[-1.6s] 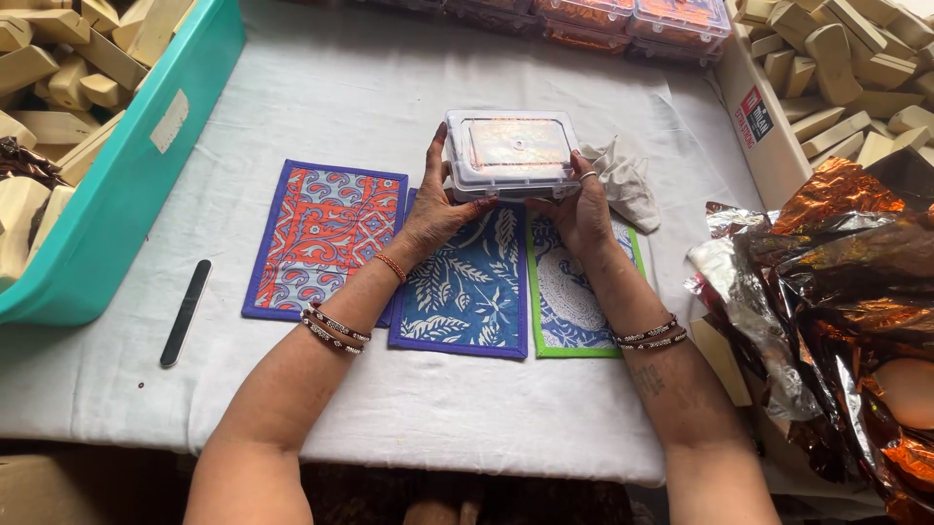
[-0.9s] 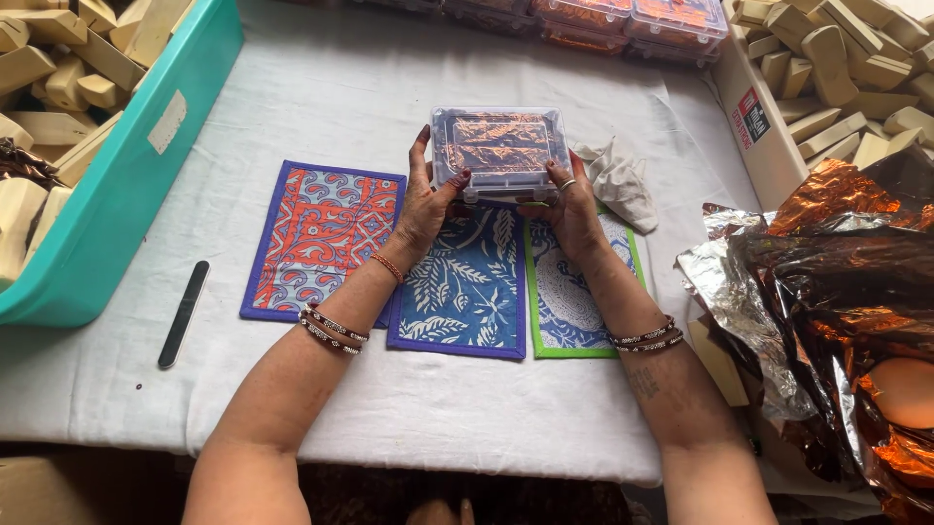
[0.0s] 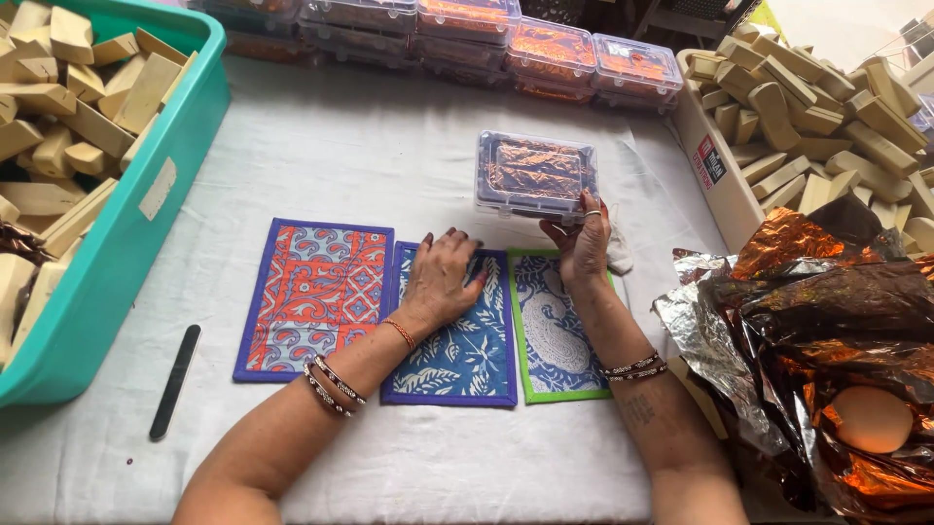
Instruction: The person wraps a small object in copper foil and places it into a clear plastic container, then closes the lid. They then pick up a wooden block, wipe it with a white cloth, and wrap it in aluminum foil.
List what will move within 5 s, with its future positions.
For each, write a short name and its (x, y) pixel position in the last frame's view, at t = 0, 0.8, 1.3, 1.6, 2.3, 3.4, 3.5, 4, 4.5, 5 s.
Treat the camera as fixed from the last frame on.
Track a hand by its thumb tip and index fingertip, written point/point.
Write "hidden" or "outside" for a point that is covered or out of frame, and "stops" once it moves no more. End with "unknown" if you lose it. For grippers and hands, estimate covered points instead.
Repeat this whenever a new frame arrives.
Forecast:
clear plastic container with copper foil inside: (536, 175) (617, 49) (582, 34) (577, 33) stops
left hand: (484, 269)/(469, 228) (491, 283)/(487, 257) (494, 281)/(489, 252) (494, 281)/(489, 253) (497, 283)/(493, 254) (503, 276)/(502, 255) (502, 274)/(501, 254) (593, 390)/(657, 386) (538, 294)/(565, 255) (510, 278)/(515, 246)
right hand: (587, 191)/(575, 188) (658, 47)/(666, 58) (631, 30)/(630, 42) (594, 44)/(616, 48) (516, 118)/(532, 101) (516, 212)/(535, 188) (514, 215)/(533, 190) (488, 228)/(502, 198) (484, 226)/(495, 196) (362, 434)/(304, 409)

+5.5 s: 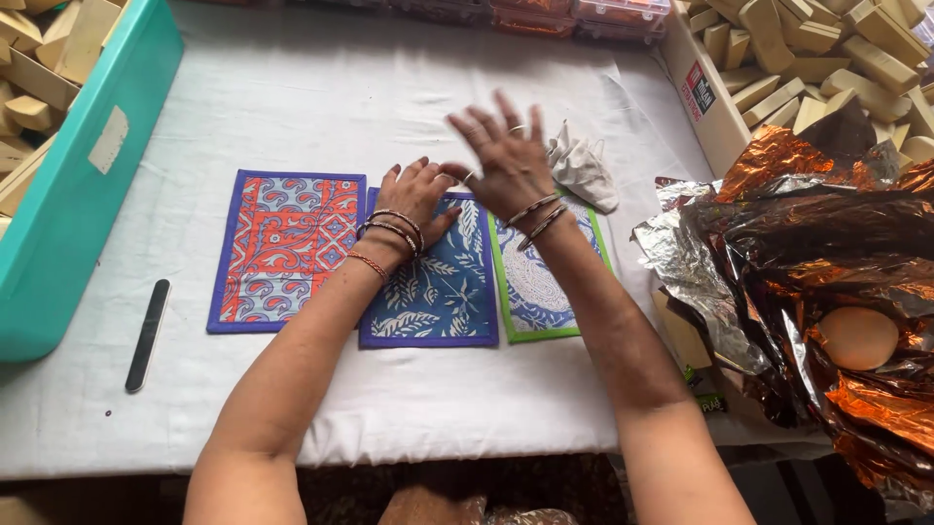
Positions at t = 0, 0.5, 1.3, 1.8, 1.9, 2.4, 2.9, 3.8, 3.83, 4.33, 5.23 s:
white cloth: (582, 168) (555, 149) (421, 186) (427, 189) (430, 192) (429, 192) (429, 194) (429, 194) (429, 194) (429, 191) (464, 162)
pale wooden block: hidden hidden hidden hidden hidden hidden hidden hidden hidden outside (410, 160)
left hand: (454, 210)/(454, 183) (463, 209)/(457, 184) (418, 155)/(421, 141) (405, 138)/(404, 117) (383, 135)/(382, 113) outside outside outside outside outside (430, 172)/(422, 121)
right hand: (443, 181)/(453, 123) (549, 150)/(553, 143) (420, 218)/(406, 153) (451, 208)/(419, 172) (449, 207)/(421, 174) (444, 211)/(421, 178) (443, 210)/(421, 178) (443, 209)/(421, 177) (443, 209)/(421, 177) (444, 210)/(421, 175) (460, 168)/(463, 142)

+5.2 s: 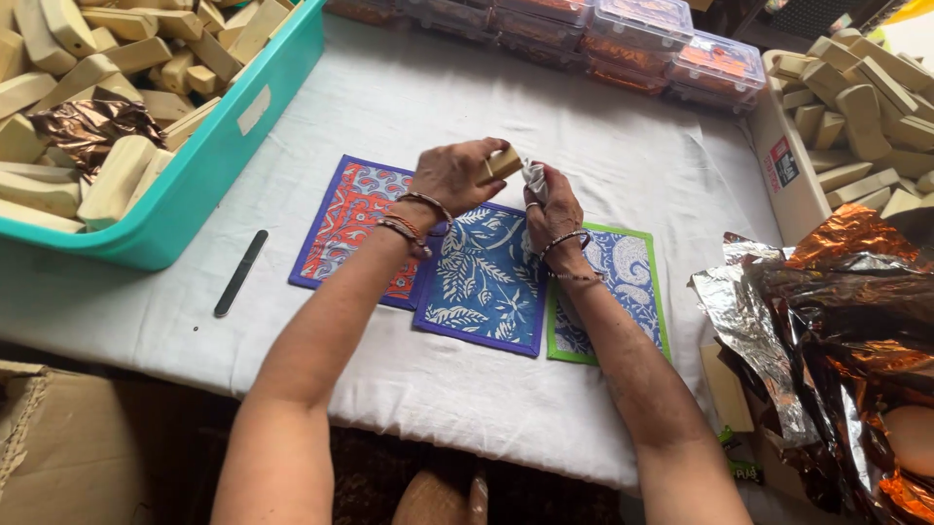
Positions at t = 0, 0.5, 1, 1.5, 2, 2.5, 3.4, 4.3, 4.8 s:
white cloth: (534, 182) (559, 175) (563, 179) (570, 193) (512, 197) (573, 182) (504, 196) (544, 200) (518, 206)
pale wooden block: (486, 171) (499, 180) (498, 179) (495, 164) (525, 182) (553, 199) hidden hidden (526, 249)
pale wooden block: (504, 163) (538, 181) (522, 185) (532, 170) stops
left hand: (502, 185)/(505, 138) (517, 196)/(489, 171) (499, 182)/(504, 166) (493, 183)/(500, 152) (539, 213)/(544, 209) (547, 213)/(554, 196) (516, 193)/(541, 201) (554, 230)/(553, 233) (538, 213)/(553, 209)
right hand: (529, 189)/(537, 165) (552, 173)/(565, 161) (557, 177)/(565, 165) (566, 189)/(567, 175) (521, 210)/(518, 185) (571, 194)/(575, 180) (506, 217)/(509, 183) (556, 193)/(555, 196) (532, 221)/(540, 187)

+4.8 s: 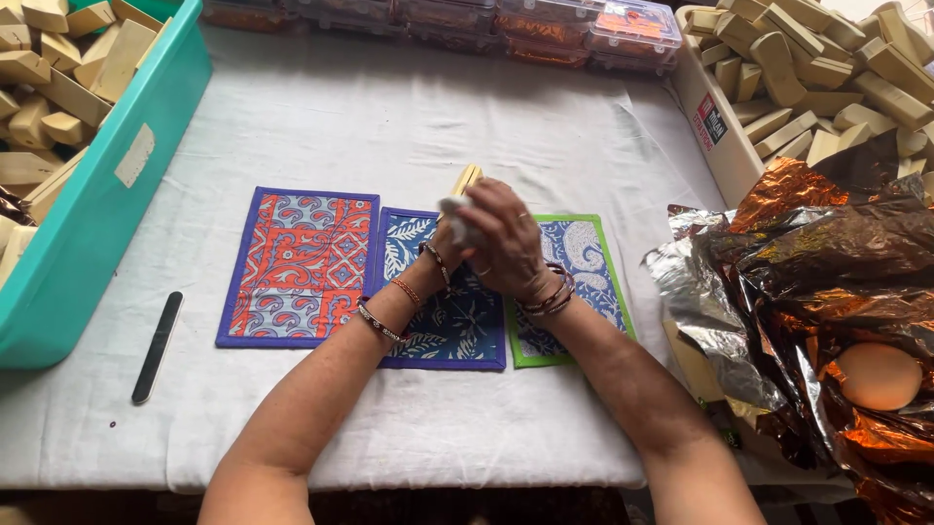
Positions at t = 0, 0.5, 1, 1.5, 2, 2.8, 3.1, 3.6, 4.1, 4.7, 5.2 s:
white cloth: (460, 222) (525, 196) (472, 208) (520, 184) (520, 184) (526, 192) (498, 200) (511, 198) (567, 193) (493, 206) (554, 198)
pale wooden block: (479, 255) (488, 227) (479, 256) (497, 243) (497, 243) (515, 231) (512, 233) (506, 236) (528, 234) (525, 229) (522, 226)
pale wooden block: (464, 185) (464, 185) (464, 185) (469, 196) (503, 204) hidden hidden hidden (457, 198) stops
left hand: (484, 214)/(498, 207) (502, 213)/(494, 208) (493, 221)/(503, 218) (475, 215)/(460, 187) (496, 223)/(484, 196) (511, 260)/(505, 221) (496, 247)/(494, 212) (502, 251)/(490, 226) (505, 242)/(491, 233) (494, 240)/(485, 210) (497, 231)/(484, 230)
right hand: (478, 236)/(479, 198) (546, 170)/(526, 185) (477, 220)/(474, 202) (539, 173)/(534, 183) (530, 188)/(525, 180) (542, 176)/(536, 185) (506, 180)/(511, 194) (526, 180)/(522, 193) (579, 164)/(574, 184) (494, 193)/(499, 200) (558, 172)/(553, 193)

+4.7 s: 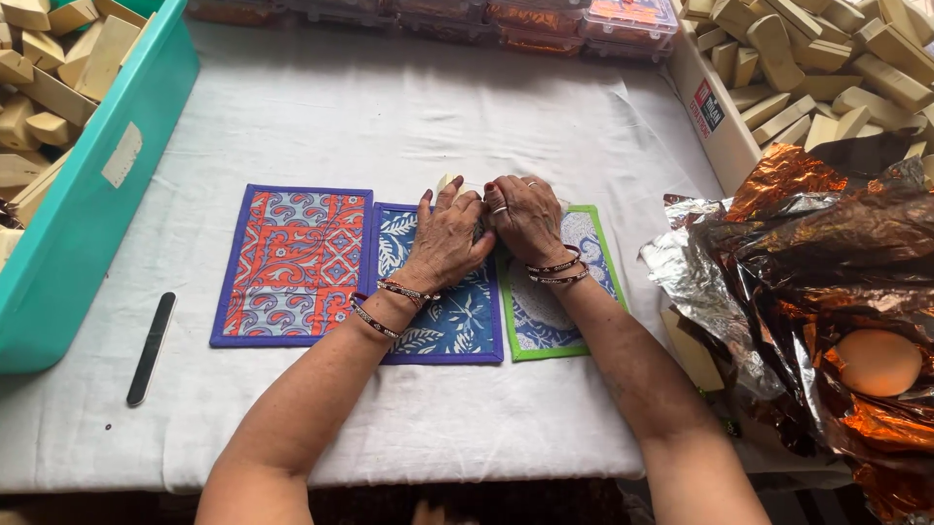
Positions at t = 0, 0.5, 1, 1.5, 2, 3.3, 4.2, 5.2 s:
white cloth: (489, 200) (550, 191) (494, 200) (472, 187) (547, 184) (526, 194) (524, 193) (466, 215)
pale wooden block: (521, 222) (518, 218) (497, 219) (505, 220) (513, 220) (504, 215) (504, 214) (526, 208)
left hand: (490, 233)/(481, 204) (493, 224)/(480, 224) (483, 219)/(476, 208) (483, 233)/(477, 210) (496, 233)/(483, 216) (490, 235)/(477, 211) stops
right hand: (489, 186)/(495, 194) (554, 164)/(549, 186) (500, 181)/(504, 187) (483, 195)/(482, 187) (556, 161)/(555, 181) (524, 178)/(531, 185) (527, 172)/(530, 185) (473, 200)/(469, 183)

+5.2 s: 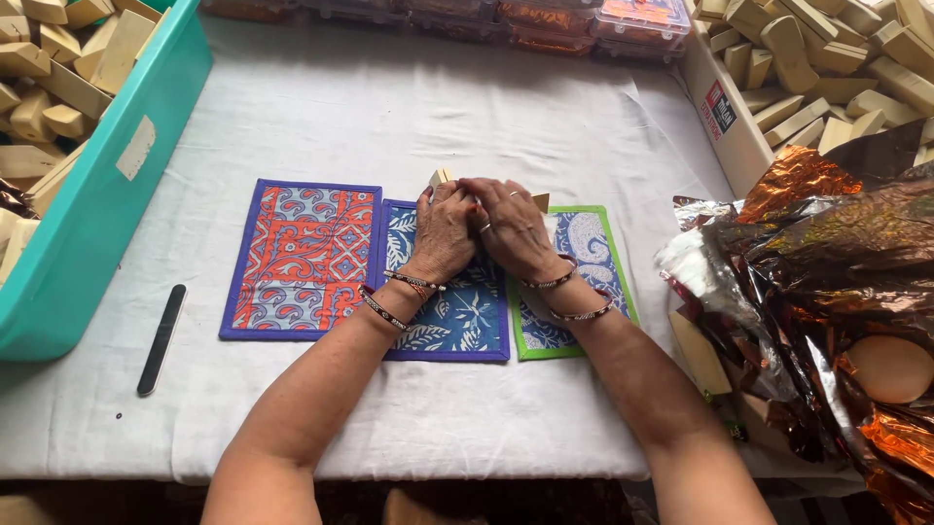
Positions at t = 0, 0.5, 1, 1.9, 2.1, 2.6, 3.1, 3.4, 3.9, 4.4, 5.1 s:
white cloth: (473, 211) (549, 174) (521, 182) (580, 202) stops
pale wooden block: (534, 204) (507, 204) (502, 204) (511, 167) (477, 196) (472, 189) (494, 176) (481, 184) (492, 175) (492, 179) (514, 168)
left hand: (486, 218)/(485, 202) (489, 213)/(491, 202) (499, 230)/(494, 202) (452, 199)/(439, 153) (447, 189)/(433, 148) (457, 200)/(455, 169) (445, 190)/(443, 154) (445, 186)/(442, 162) (447, 198)/(453, 158) (434, 175)/(438, 155) (446, 190)/(443, 160)
right hand: (481, 196)/(477, 178) (550, 159)/(550, 170) (519, 177)/(520, 176) (512, 179)/(535, 136) (487, 194)/(497, 157) (472, 208)/(486, 171) (500, 193)/(510, 158) (491, 197)/(500, 160) (501, 192)/(509, 155) (502, 190)/(508, 156) (511, 178)/(525, 151)

